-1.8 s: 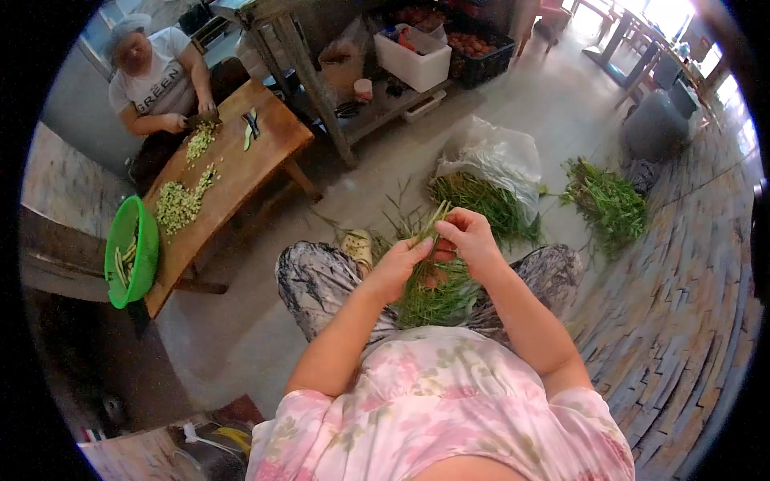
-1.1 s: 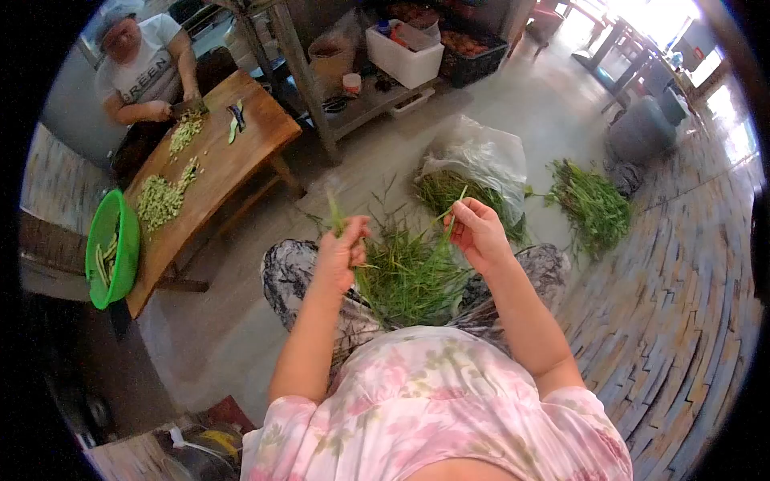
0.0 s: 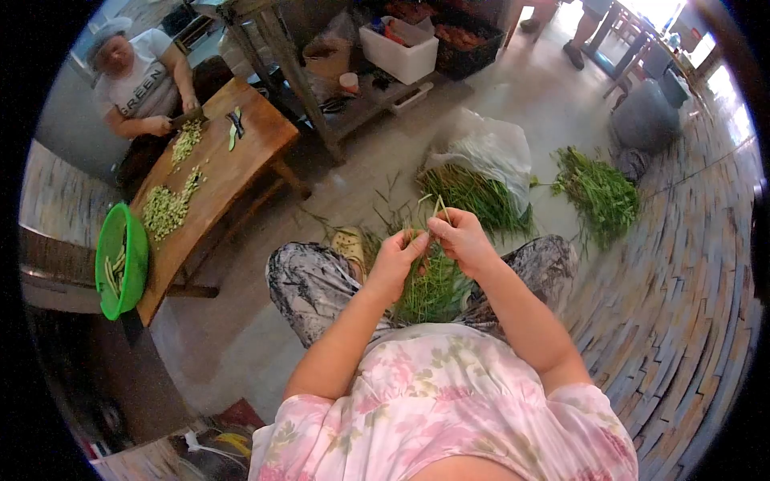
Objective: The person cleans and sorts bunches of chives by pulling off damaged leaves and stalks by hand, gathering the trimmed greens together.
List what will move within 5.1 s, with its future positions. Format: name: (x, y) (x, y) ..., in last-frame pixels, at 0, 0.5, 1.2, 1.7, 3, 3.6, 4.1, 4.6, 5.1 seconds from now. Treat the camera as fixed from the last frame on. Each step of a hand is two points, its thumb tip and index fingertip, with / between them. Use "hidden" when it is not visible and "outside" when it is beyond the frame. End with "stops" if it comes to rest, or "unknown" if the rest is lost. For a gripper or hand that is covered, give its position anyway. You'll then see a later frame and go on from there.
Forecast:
small bunch of chives: (427, 247) (426, 249) (425, 252) (471, 228) (518, 232) (572, 352) hidden hidden hidden
translucent white plastic bag: (484, 150) (484, 150) (484, 150) (484, 150) (484, 150) (484, 150) (484, 150) (484, 150) (476, 137)
left hand: (424, 235)/(428, 238) (423, 235)/(423, 236) (426, 240)/(426, 241) (370, 227)/(378, 228) (474, 261)/(473, 258) (386, 223)/(383, 209) (361, 228)/(360, 218) (359, 222)/(357, 215) (368, 204)/(363, 199)
right hand: (432, 222)/(435, 228) (439, 219)/(441, 228) (437, 230)/(433, 234) (528, 187)/(525, 192) (565, 207)/(556, 211) (615, 316)/(610, 316) (583, 255)/(584, 252) (494, 194)/(491, 189) (471, 153)/(470, 147)

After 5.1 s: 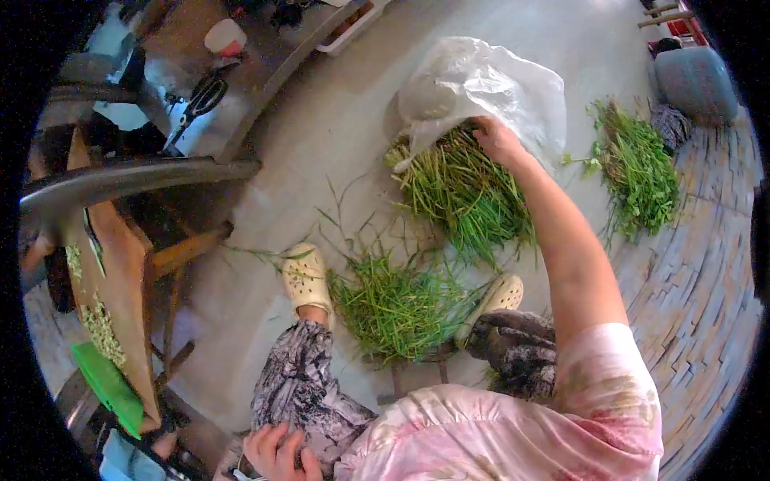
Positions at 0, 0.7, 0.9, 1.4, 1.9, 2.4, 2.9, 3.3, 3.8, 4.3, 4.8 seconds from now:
thick bunch of chives: hidden (450, 191) (452, 188) (438, 196) (434, 203) (422, 223) (417, 224) (435, 208) (444, 195) (448, 195) (649, 243)
translucent white plastic bag: (484, 94) (481, 109) (481, 109) (478, 112) (488, 111) stops
left hand: (306, 447)/(294, 431) (295, 368)/(294, 351) (378, 211)/(343, 182) (378, 144)/(371, 149) (395, 239)/(397, 245) (404, 228)/(402, 229) (382, 235)/(401, 222) (390, 217)/(417, 207) (423, 208)/(420, 196) (414, 208)/(416, 201) (424, 193)/(416, 189)
right hand: (476, 133)/(473, 118) (413, 199)/(439, 159) (425, 195)/(439, 161) (443, 210)/(440, 177) (435, 205)/(438, 179) (426, 236)/(418, 221) (412, 257)/(419, 206) (429, 243)/(434, 178) (426, 202)/(425, 187) (433, 202)/(430, 184) (725, 216)/(722, 189)

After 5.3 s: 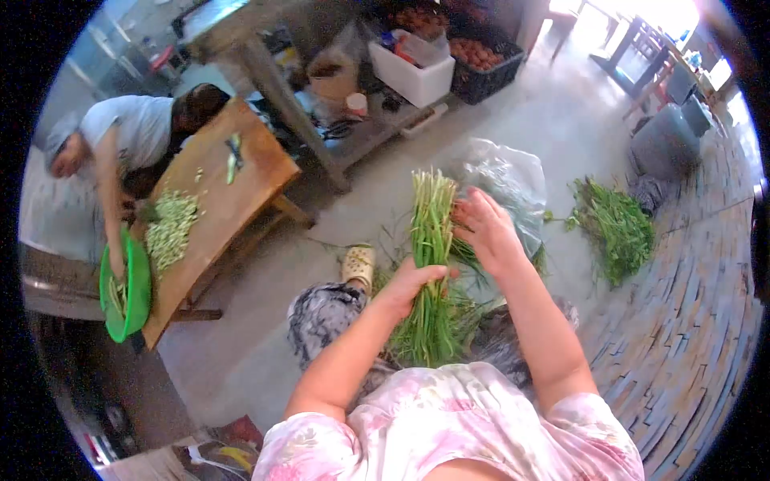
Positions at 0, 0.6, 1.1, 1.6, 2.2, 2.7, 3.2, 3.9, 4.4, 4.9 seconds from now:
thick bunch of chives: (430, 265) (408, 338) (411, 347) (394, 348) (411, 339) (423, 329) (432, 338) (422, 338) (403, 347) (391, 331)
left hand: (447, 271)/(449, 253) (421, 347)/(424, 327) (415, 354)/(424, 351) (396, 339)/(404, 334) (415, 337)/(426, 334) (428, 340)/(435, 333) (442, 351)/(448, 340) (432, 351)/(439, 345) (419, 356)/(430, 343) (407, 342)/(414, 333)
right hand: (477, 194)/(467, 193) (435, 312)/(440, 303) (466, 316)/(469, 297) (533, 325)/(544, 323) (526, 323)/(540, 319) (526, 323)/(537, 317) (530, 323)/(541, 309) unknown

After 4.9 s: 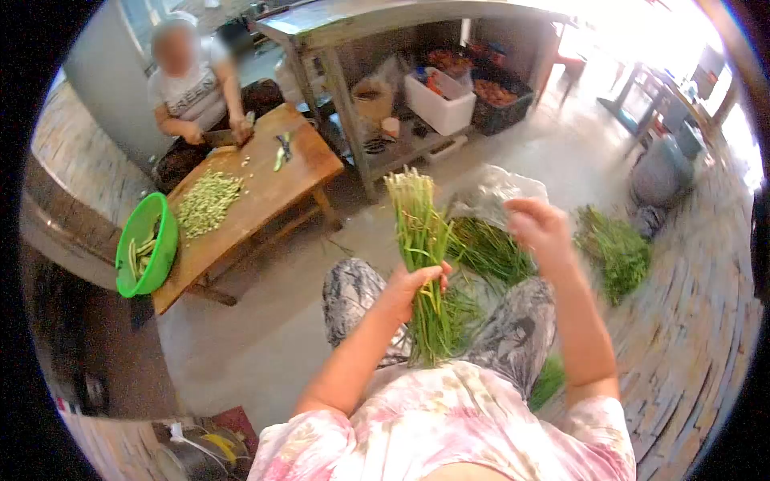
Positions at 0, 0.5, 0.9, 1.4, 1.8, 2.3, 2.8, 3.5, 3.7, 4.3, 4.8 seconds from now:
thick bunch of chives: (425, 265) (434, 266) (436, 270) (424, 269) (428, 273) (425, 284) (431, 278) (414, 279) (425, 278) (431, 273) (435, 275)
left hand: (438, 272)/(443, 270) (447, 278)/(447, 265) (453, 284)/(450, 274) (435, 275)/(433, 275) (441, 284)/(438, 274) (438, 295)/(436, 285) (447, 294)/(440, 274) (427, 286)/(422, 280) (441, 290)/(434, 278) (435, 288)/(422, 266) (437, 289)/(426, 267)
right hand: (516, 219)/(508, 206) (463, 232)/(462, 236) (458, 225)/(464, 224) (461, 238)/(464, 232) (447, 258)/(452, 243) (585, 199)/(581, 212) (464, 252)/(471, 236) (520, 265)/(521, 259) (479, 264)/(485, 241) (498, 230)/(500, 236) (524, 209)/(521, 212)

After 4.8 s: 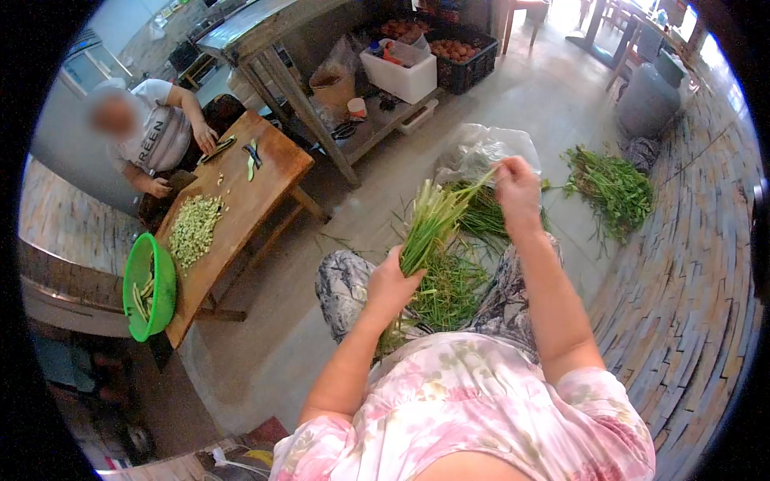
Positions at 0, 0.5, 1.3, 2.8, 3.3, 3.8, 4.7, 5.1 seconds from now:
thick bunch of chives: (416, 255) (341, 268) (424, 244) (391, 255) (402, 260) (402, 247) (392, 262) (392, 261)
a few chive stalks: (476, 189) (534, 209) (466, 209) (442, 219) (448, 218) (437, 224) (430, 244) (427, 244)
left hand: (422, 269)/(406, 248) (349, 253)/(343, 251) (440, 254)/(438, 242) (409, 261)/(405, 246) (412, 262)/(417, 254) (424, 257)/(419, 244) (412, 265)/(406, 252) (414, 265)/(407, 255)
right hand: (497, 167)/(494, 170) (562, 171)/(559, 172) (484, 176)/(485, 182) (467, 216)/(470, 214) (436, 231)/(433, 234) (441, 224)/(438, 235) (455, 232)/(458, 233) (443, 241)/(443, 238)

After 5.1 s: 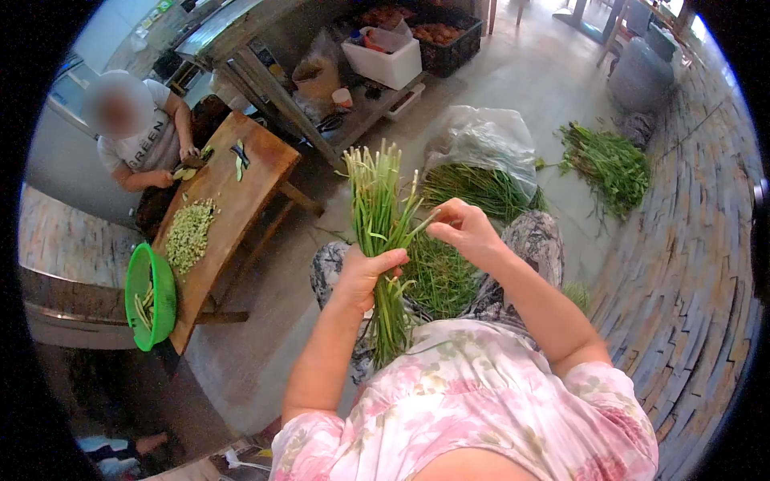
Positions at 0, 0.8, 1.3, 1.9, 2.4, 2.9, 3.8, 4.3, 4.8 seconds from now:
thick bunch of chives: (381, 250) (335, 266) (385, 230) (390, 229) (403, 235) (398, 245) (355, 260) (316, 268) (315, 272)
a few chive stalks: (417, 231) (486, 192) (449, 222) (440, 239) (435, 239) (476, 209) (532, 201) (515, 214) (440, 220)
left hand: (404, 253)/(398, 243) (353, 264)/(345, 257) (411, 240)/(407, 220) (417, 237)/(410, 222) (426, 246)/(424, 229) (416, 255)/(413, 246) (361, 257)/(364, 250) (305, 254)/(321, 249) (301, 261)/(318, 250)
right hand: (433, 226)/(433, 223) (519, 160)/(513, 163) (464, 187)/(459, 196) (441, 212)/(439, 219) (435, 224)/(435, 232) (453, 193)/(450, 188) (537, 179)/(531, 185) (505, 216)/(512, 220) (433, 229)/(431, 208)

